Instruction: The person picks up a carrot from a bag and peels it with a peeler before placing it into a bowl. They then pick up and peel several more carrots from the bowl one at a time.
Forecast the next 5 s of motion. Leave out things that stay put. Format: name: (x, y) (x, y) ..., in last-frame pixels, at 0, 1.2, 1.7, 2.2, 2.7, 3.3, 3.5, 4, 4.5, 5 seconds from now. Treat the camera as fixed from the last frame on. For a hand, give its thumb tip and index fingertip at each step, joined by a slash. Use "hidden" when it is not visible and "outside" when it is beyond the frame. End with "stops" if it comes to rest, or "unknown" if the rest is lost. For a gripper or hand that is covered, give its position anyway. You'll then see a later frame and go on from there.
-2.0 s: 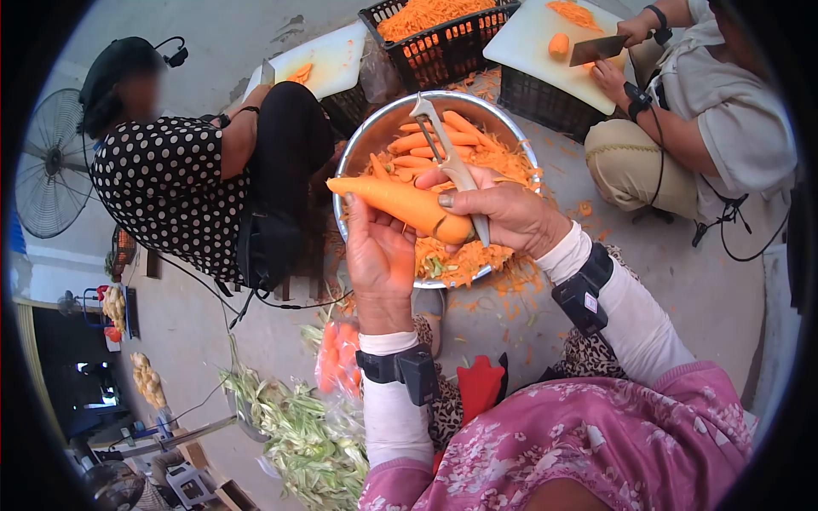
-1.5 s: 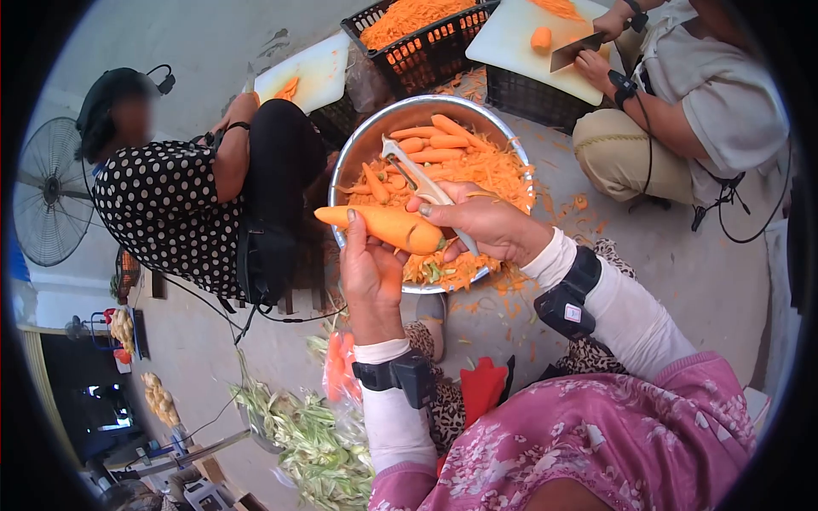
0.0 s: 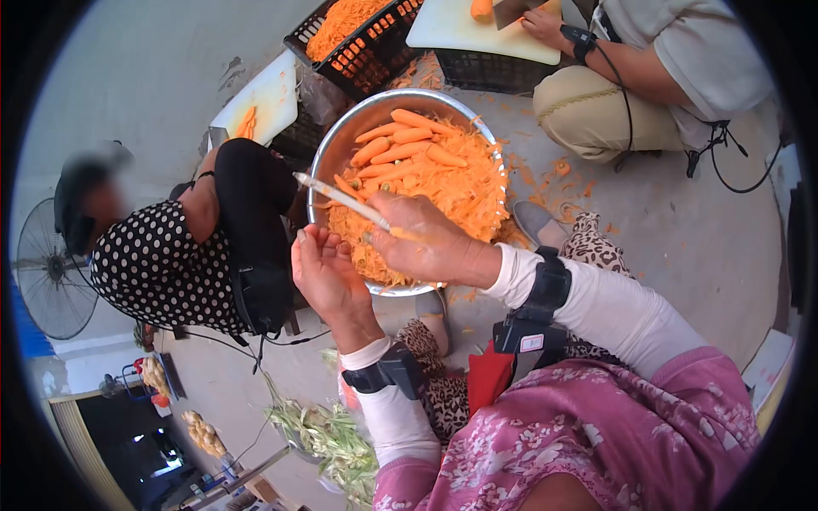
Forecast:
metal vegetable peeler: (343, 201) (381, 127) (430, 150) (430, 149) (428, 119) (414, 116) (400, 129) (337, 190) (342, 178) (370, 136)
thick peeled carrot: (446, 156) (446, 156) (433, 160) (434, 155) (418, 138) (404, 112) (392, 121) stops
tapered peeled carrot: (346, 188) (346, 188) (346, 188) (346, 188) (346, 188) (346, 188) (346, 188) (350, 187) (356, 158) (363, 128)
left hand: (299, 232)/(315, 229) (403, 317)/(393, 282) (403, 323)/(383, 282) (416, 310)/(402, 270) (411, 307)/(396, 267) (408, 303)/(393, 262) (408, 308)/(391, 265) (391, 316)/(373, 277) (378, 314)/(362, 278) (387, 311)/(371, 273)
right hand: (373, 233)/(377, 218) (410, 154)/(412, 140) (443, 157)/(449, 149) (441, 162)/(448, 148) (427, 135)/(429, 133) (430, 122)/(427, 117) (410, 139)/(412, 133) (355, 192)/(352, 189) (355, 187)/(354, 183) (386, 136)/(381, 129)

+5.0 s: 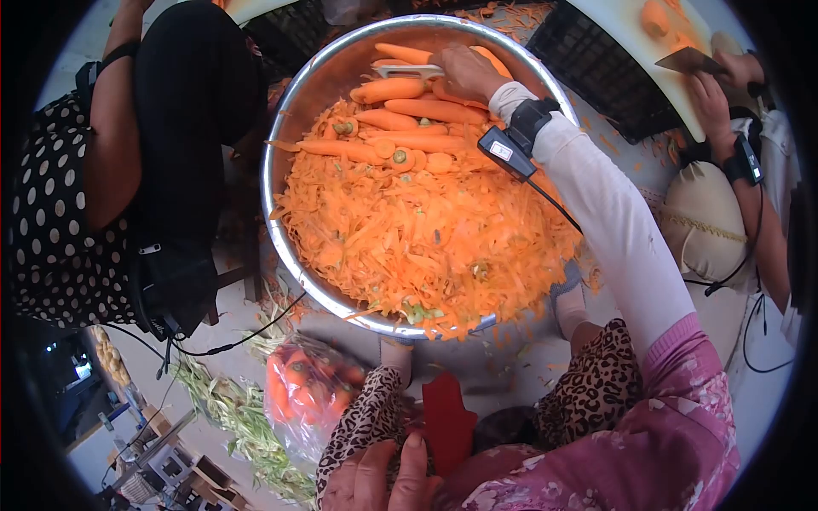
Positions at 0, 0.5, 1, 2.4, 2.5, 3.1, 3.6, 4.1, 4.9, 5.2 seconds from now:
metal vegetable peeler: (412, 70) (396, 132) (406, 141) (394, 136) (394, 135) (402, 138) (369, 57) (350, 145) (395, 73) (410, 89)
tapered peeled carrot: (412, 55) (445, 73) stops
slender peeled carrot: (341, 149) (341, 149) (341, 149) (341, 149) (341, 149) (341, 149) (341, 149) (340, 135) (408, 126) (408, 126)
tapered carrot with green stem: (408, 68) (408, 68) (408, 68) (408, 68) (408, 68) (408, 68) (408, 68) (408, 68) (390, 71) (401, 69)
left hand: (425, 480)/(415, 434) (422, 477)/(408, 431) (424, 478)/(412, 432) (418, 474)/(405, 425) (419, 474)/(406, 426) (419, 474)/(407, 425) (417, 471)/(403, 422) (407, 469)/(390, 421) (421, 474)/(408, 424) (424, 475)/(411, 428)
right hand: (438, 82)/(433, 68) (423, 138)/(422, 127) (440, 149)/(435, 133) (415, 145)/(411, 129) (411, 146)/(406, 129) (423, 148)/(426, 131) (401, 71)/(398, 59) (379, 154)/(375, 145) (429, 79)/(415, 68) (442, 100)/(436, 93)

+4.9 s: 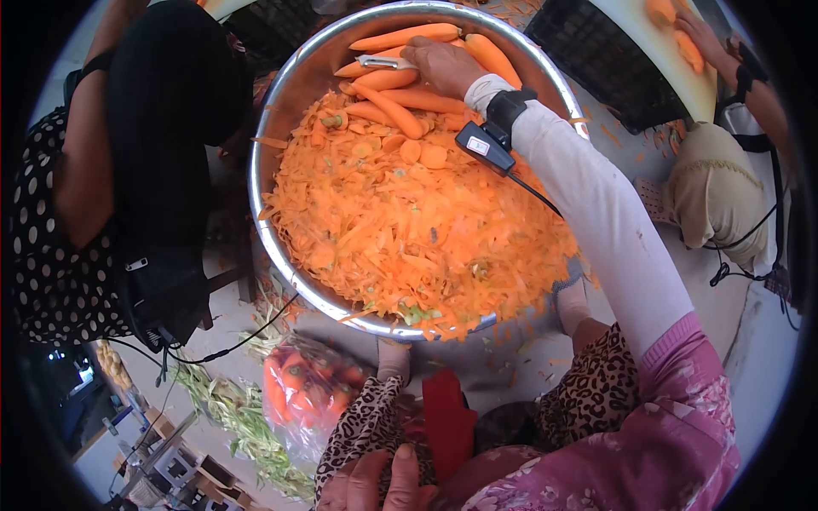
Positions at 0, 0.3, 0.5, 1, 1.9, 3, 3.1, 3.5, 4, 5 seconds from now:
metal vegetable peeler: (386, 61) (402, 79) (408, 97) (396, 96) (423, 21) (370, 59) (284, 206) (410, 26) (456, 51) (370, 60)
long peeled carrot: (424, 100) (424, 100) hidden hidden (434, 58) (402, 141) (382, 232) (458, 91) (477, 82) (483, 88)
left hand: (421, 489)/(406, 445) (424, 490)/(409, 448) (428, 490)/(413, 448) (423, 487)/(408, 444) (428, 485)/(417, 441) (435, 484)/(427, 439) (440, 482)/(431, 437) (444, 483)/(437, 439) (440, 480)/(431, 435) (420, 476)/(403, 427)
right hand: (422, 67)/(407, 56) (436, 89)/(430, 82) (436, 106)/(431, 96) (424, 102)/(421, 97) (424, 69)/(428, 48) (387, 140)/(387, 131) (367, 241)/(375, 204) (436, 84)/(448, 76) (476, 70)/(486, 62) (414, 84)/(412, 69)

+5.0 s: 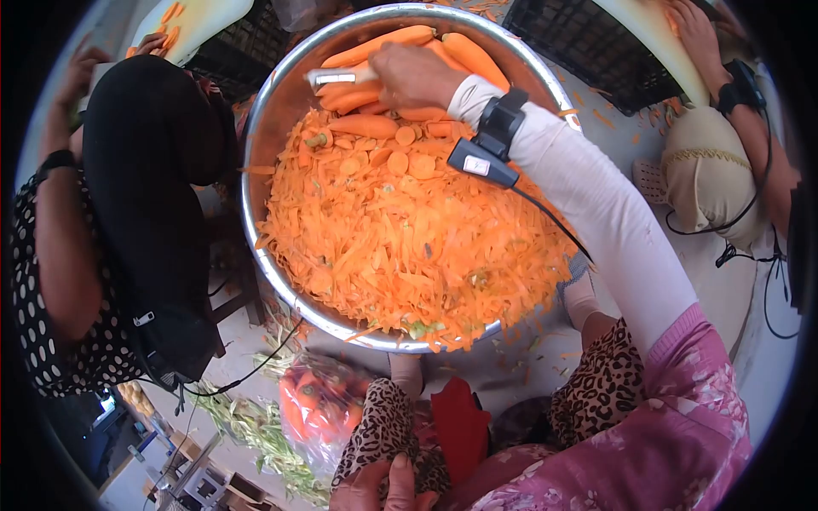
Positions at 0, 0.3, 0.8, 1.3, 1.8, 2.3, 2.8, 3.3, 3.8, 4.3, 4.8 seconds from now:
metal vegetable peeler: (343, 77) (386, 40) (356, 125) (345, 117) (311, 166) (394, 26) (414, 26) (405, 141) (403, 140) (402, 141) (395, 124)
stubby carrot with green stem: (362, 125) (362, 125) (364, 128) (352, 131) (371, 94) (398, 47) (431, 30) (438, 33) stops
left hand: (424, 493)/(401, 454) (434, 496)/(414, 457) (423, 494)/(401, 455) (412, 492)/(386, 453) (432, 497)/(410, 460) (443, 500)/(427, 462) stops
right hand: (391, 96)/(388, 80) (422, 54)/(413, 34) (389, 132)/(388, 124) (366, 138)/(371, 124) (328, 198)/(342, 166) (410, 74)/(426, 54) (450, 45)/(446, 27) (435, 132)/(429, 128) (430, 136)/(428, 131) (432, 137)/(426, 132) (433, 127)/(424, 115)

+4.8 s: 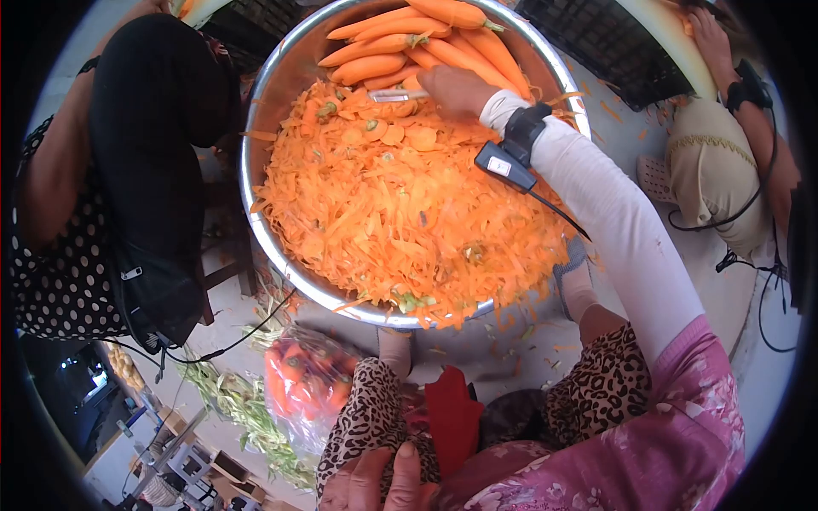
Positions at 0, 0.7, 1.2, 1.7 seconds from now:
metal vegetable peeler: (399, 96) (422, 110) (431, 45) (463, 40)
left hand: (423, 486)/(409, 443) (432, 488)/(417, 446) (433, 488)/(416, 444) (440, 486)/(426, 445)
right hand: (437, 101)/(428, 89) (462, 127)/(449, 117) (445, 85)/(456, 68) (501, 57)/(495, 46)

